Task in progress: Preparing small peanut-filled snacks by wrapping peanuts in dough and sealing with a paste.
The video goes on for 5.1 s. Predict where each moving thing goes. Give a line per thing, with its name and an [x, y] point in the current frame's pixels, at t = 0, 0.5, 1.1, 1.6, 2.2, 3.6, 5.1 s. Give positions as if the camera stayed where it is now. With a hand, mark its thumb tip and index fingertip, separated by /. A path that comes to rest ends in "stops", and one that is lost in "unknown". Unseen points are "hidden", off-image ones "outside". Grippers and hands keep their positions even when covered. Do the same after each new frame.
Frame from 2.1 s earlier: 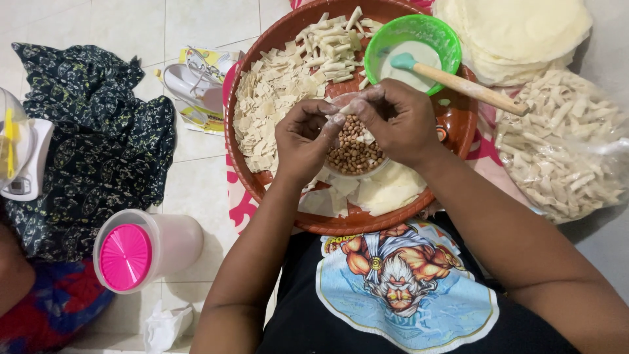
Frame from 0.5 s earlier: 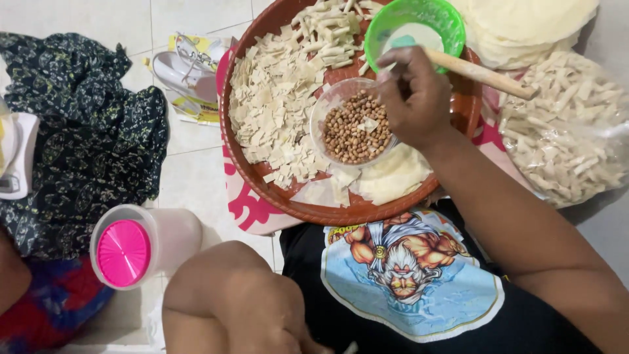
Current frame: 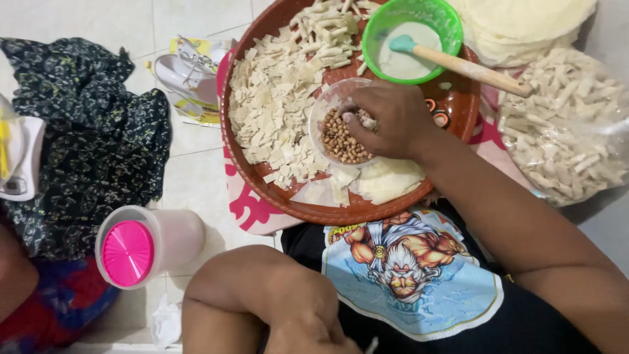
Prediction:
right hand: [345, 115]/[348, 110] [355, 123]/[348, 115] [339, 115]/[326, 103] [324, 120]/[329, 112] [339, 88]/[333, 83] [334, 90]/[328, 80] [395, 55]/[374, 67]

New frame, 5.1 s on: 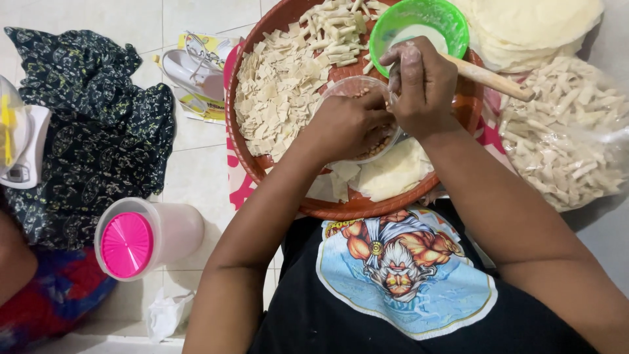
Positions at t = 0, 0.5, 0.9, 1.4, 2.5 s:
left hand: [381, 128]/[389, 116] [313, 78]/[316, 76] [330, 92]/[327, 95] [329, 98]/[331, 96] [249, 191]/[255, 182]
right hand: [408, 52]/[385, 63] [369, 85]/[365, 88] [406, 156]/[416, 151] [414, 157]/[411, 140] [493, 247]/[495, 248]

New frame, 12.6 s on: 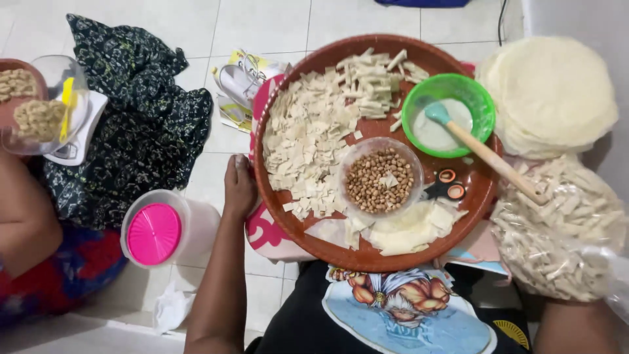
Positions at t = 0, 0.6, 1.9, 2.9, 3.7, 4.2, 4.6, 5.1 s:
small square dough wrapper: hidden hidden hidden hidden hidden hidden [435, 240] [403, 223]
left hand: [241, 157]/[252, 170] [246, 164]/[256, 176] [246, 172]/[254, 175] [307, 162]/[301, 154] [306, 161]/[301, 157] [312, 161]/[307, 157] [313, 162]/[309, 156] [366, 207]/[363, 195]
right hand: [609, 276]/[610, 254] [594, 292]/[599, 270] [493, 329]/[472, 324] [335, 175]/[331, 157] [430, 243]/[431, 237] [419, 244]/[419, 228] [422, 247]/[422, 235] [419, 222]/[418, 214]

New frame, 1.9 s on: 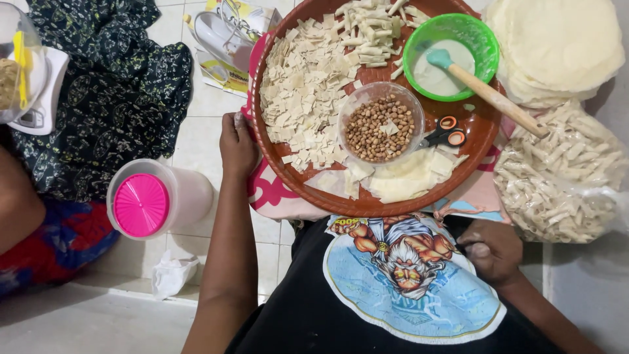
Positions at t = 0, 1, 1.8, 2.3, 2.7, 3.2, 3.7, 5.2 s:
small square dough wrapper: hidden hidden hidden hidden [431, 172] [400, 159] [391, 153] [386, 161]
left hand: [238, 115]/[246, 119] [306, 100]/[300, 91] [305, 98]/[300, 93] [311, 99]/[305, 94] [313, 99]/[308, 92] [367, 143]/[364, 131] [371, 158]/[372, 150] [371, 168]/[367, 153]
right hand: [478, 245]/[458, 244] [334, 114]/[328, 95] [427, 174]/[428, 169] [415, 177]/[415, 163] [419, 179]/[419, 168] [416, 156]/[415, 149] [404, 150]/[406, 145] [394, 163]/[391, 153]

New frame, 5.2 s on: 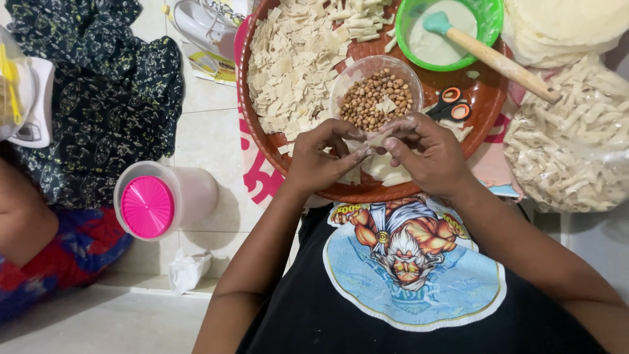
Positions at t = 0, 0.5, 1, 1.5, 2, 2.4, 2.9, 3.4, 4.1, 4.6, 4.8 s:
small square dough wrapper: [378, 141] [380, 136] [386, 142] [388, 140] [388, 140] [388, 140] [388, 126] [390, 123] [389, 129] [383, 117] [380, 118]
small handful of peanuts: hidden hidden hidden [372, 151] [373, 151] [358, 147] [340, 143] [344, 140] hidden hidden hidden
left hand: [363, 149]/[357, 134] [366, 145]/[358, 128] [370, 155]/[367, 142] [368, 160]/[362, 142] [363, 158]/[355, 132] [364, 156]/[351, 132] [367, 142]/[351, 111] [375, 135]/[346, 117] [376, 135]/[356, 130] [375, 128]/[360, 94] [373, 129]/[352, 97]
right hand: [386, 142]/[383, 131] [392, 141]/[386, 130] [380, 147]/[381, 133] [381, 153]/[380, 147] [380, 149]/[381, 143] [382, 148]/[385, 138] [384, 136]/[391, 129] [388, 130]/[393, 124] [391, 133]/[390, 125] stops

